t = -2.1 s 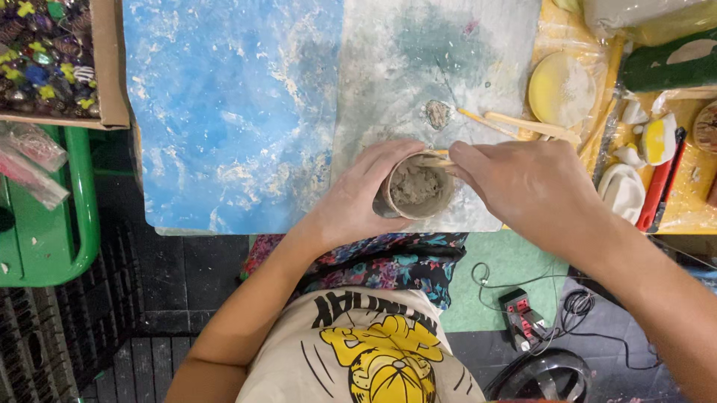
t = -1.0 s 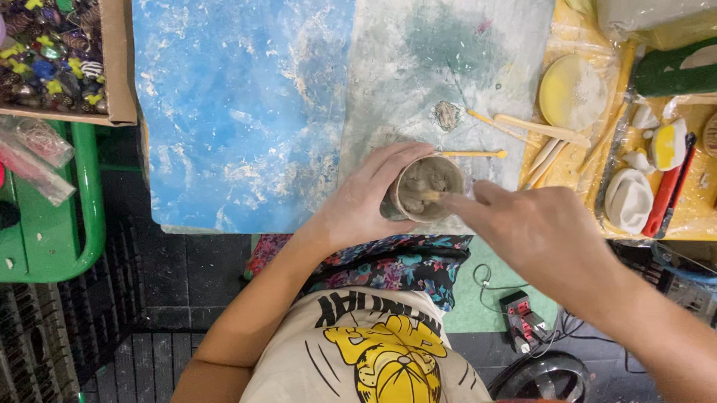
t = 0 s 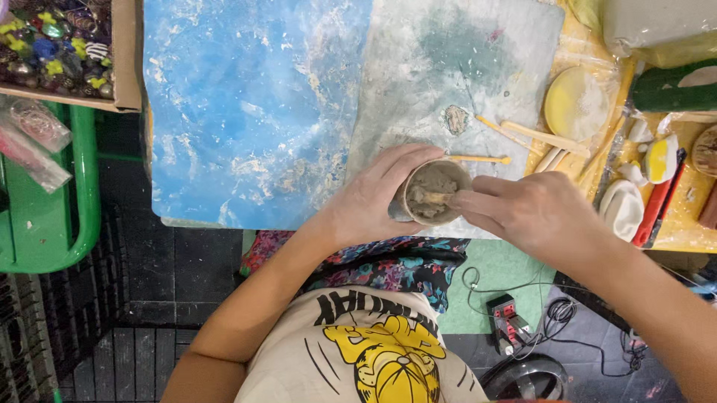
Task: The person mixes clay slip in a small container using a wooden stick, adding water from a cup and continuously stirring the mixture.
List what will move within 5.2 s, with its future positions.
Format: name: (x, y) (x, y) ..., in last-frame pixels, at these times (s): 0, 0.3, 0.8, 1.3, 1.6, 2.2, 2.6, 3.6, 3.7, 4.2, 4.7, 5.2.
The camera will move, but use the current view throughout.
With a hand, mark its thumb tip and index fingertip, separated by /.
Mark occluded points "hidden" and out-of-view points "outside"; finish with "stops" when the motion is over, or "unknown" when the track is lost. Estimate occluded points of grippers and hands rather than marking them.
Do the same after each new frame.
flat wooden stirring stick: (435, 198) (458, 187) (444, 185) (469, 201) (461, 182) (458, 210) (451, 217) (462, 199) (456, 199) (463, 211) (443, 189) (463, 202)
left hand: (429, 229)/(440, 151) (429, 228)/(438, 152) (425, 230)/(436, 154) (429, 229)/(420, 159) (432, 227)/(420, 157) (433, 228)/(422, 158) (438, 228)/(425, 160) (435, 229)/(432, 156) stops
right hand: (474, 218)/(459, 199) (509, 208)/(466, 186) (478, 204)/(456, 187) (498, 217)/(476, 194) (511, 203)/(476, 178) (472, 210)/(486, 220) (470, 233)/(495, 222) (492, 222)/(501, 215) (506, 236)/(472, 189) (482, 227)/(490, 213) (466, 221)/(447, 194) (500, 249)/(481, 213)

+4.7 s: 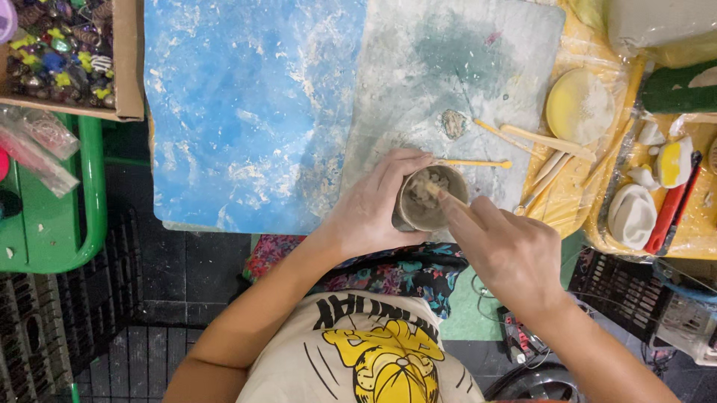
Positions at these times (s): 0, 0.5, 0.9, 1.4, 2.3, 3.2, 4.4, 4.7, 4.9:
flat wooden stirring stick: (437, 193) (457, 206) (440, 194) (442, 213) (454, 205) (434, 204) (456, 194) (471, 191) (460, 211)
right hand: (461, 224)/(441, 198) (495, 253)/(475, 217) (461, 215)/(454, 200) (464, 223)/(463, 217) (486, 220)/(482, 214) (452, 218)/(456, 211) (513, 233)/(471, 204) (537, 231)/(487, 192) (497, 232)/(493, 215)

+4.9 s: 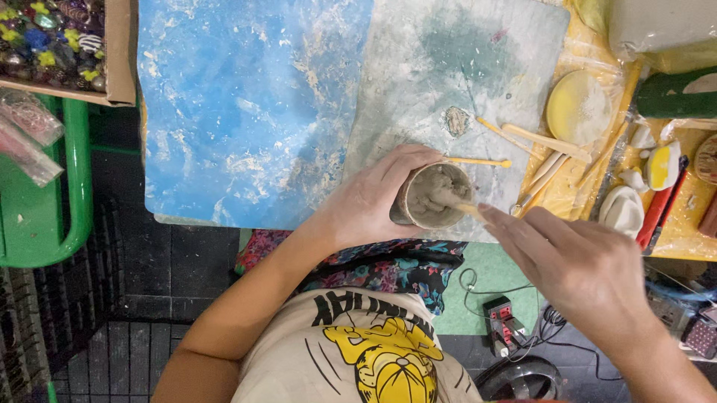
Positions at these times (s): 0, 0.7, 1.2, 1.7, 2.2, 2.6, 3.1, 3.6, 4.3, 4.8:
small cup of grey clay slip: (435, 196) (438, 195) (439, 193) (440, 193) (437, 192) (438, 192) (439, 193) (441, 194) (437, 197) (448, 207)
flat wooden stirring stick: (466, 208) (475, 182) (476, 198) (483, 177) (451, 176) (454, 188) (463, 198) (448, 207) (455, 212) (476, 210)
left hand: (428, 239)/(436, 156) (436, 229)/(437, 156) (435, 228)/(437, 152) (437, 228)/(437, 153) (433, 227)/(436, 154) (434, 228)/(434, 154) (439, 226)/(437, 155) (436, 231)/(443, 153) (432, 228)/(437, 159) (434, 229)/(463, 181)
right hand: (502, 230)/(499, 213) (486, 187)/(495, 190) (497, 225)/(499, 219) (484, 178)/(493, 175) (486, 204)/(472, 188) (470, 208)/(474, 199) (497, 237)/(478, 211) (467, 237)/(466, 218) (489, 257)/(480, 221) (507, 239)/(492, 207)

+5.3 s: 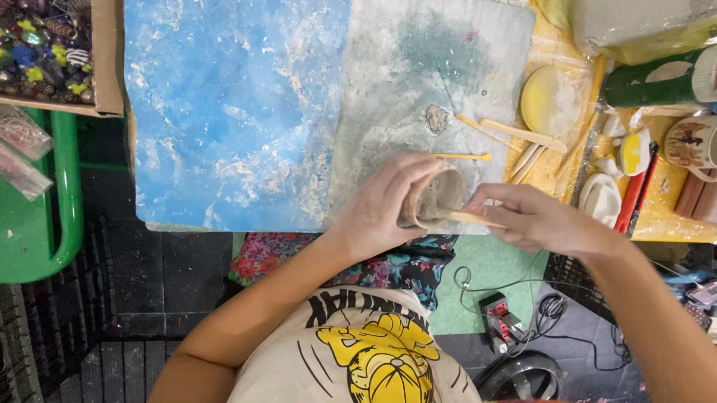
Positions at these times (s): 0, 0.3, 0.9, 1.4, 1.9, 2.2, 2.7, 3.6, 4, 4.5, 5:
flat wooden stirring stick: (470, 219) (452, 221) (448, 191) (470, 196) (444, 189) (437, 195) (462, 198) (436, 194) (461, 197) (445, 210) (460, 211)
left hand: (433, 235)/(439, 166) (433, 229)/(430, 157) (433, 227)/(430, 156) (428, 227)/(427, 154) (434, 221)/(418, 156) (430, 223)/(420, 154) (429, 224)/(427, 150) stops
right hand: (480, 214)/(474, 223) (460, 235)/(474, 222) (464, 191)/(480, 191) (484, 212)/(518, 222) (465, 214)/(469, 207) (449, 224)/(451, 205) (482, 223)/(487, 216) (462, 212)/(459, 202) (490, 210)/(489, 200) (464, 216)/(470, 207) (485, 227)/(491, 214)

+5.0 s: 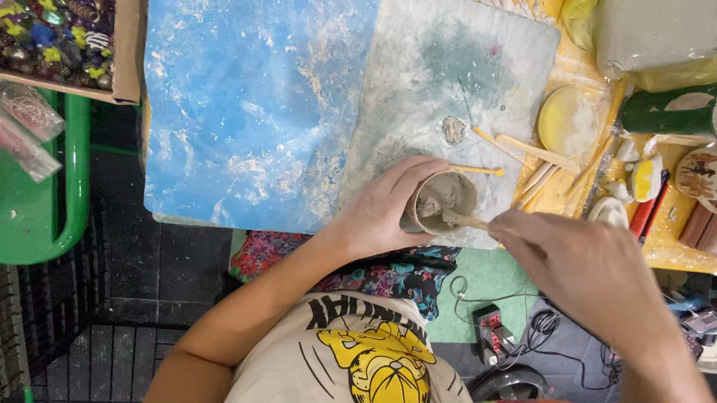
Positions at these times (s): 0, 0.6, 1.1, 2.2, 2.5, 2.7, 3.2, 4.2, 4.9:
flat wooden stirring stick: (470, 223) (451, 218) (474, 215) (464, 216) (467, 225) (471, 217) (459, 215) (477, 206) (447, 231)
right hand: (495, 240)/(502, 227) (469, 239)/(472, 229) (503, 239)/(514, 236) (507, 245)/(478, 221) (511, 255)/(479, 231) (528, 255)/(495, 226) (505, 260)/(479, 228) (497, 202)/(495, 193) (462, 238)/(463, 247)

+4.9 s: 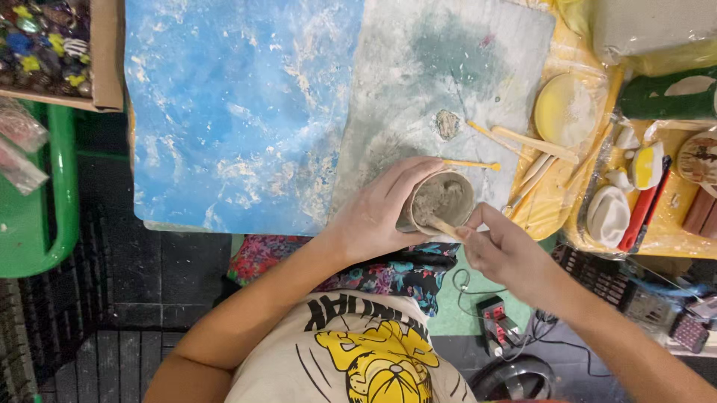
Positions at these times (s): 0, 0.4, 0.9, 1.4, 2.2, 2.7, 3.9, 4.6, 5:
flat wooden stirring stick: (446, 228) (449, 229) (456, 208) (466, 212) (454, 224) (449, 206) (462, 200) (459, 207) (445, 205)
right hand: (461, 235)/(462, 245) (491, 270)/(477, 241) (467, 224)/(479, 225) (495, 235)/(463, 207) (481, 257)/(469, 231) (463, 244)/(459, 213) (471, 243)/(471, 218) (474, 249)/(475, 230) (460, 237)/(462, 223)

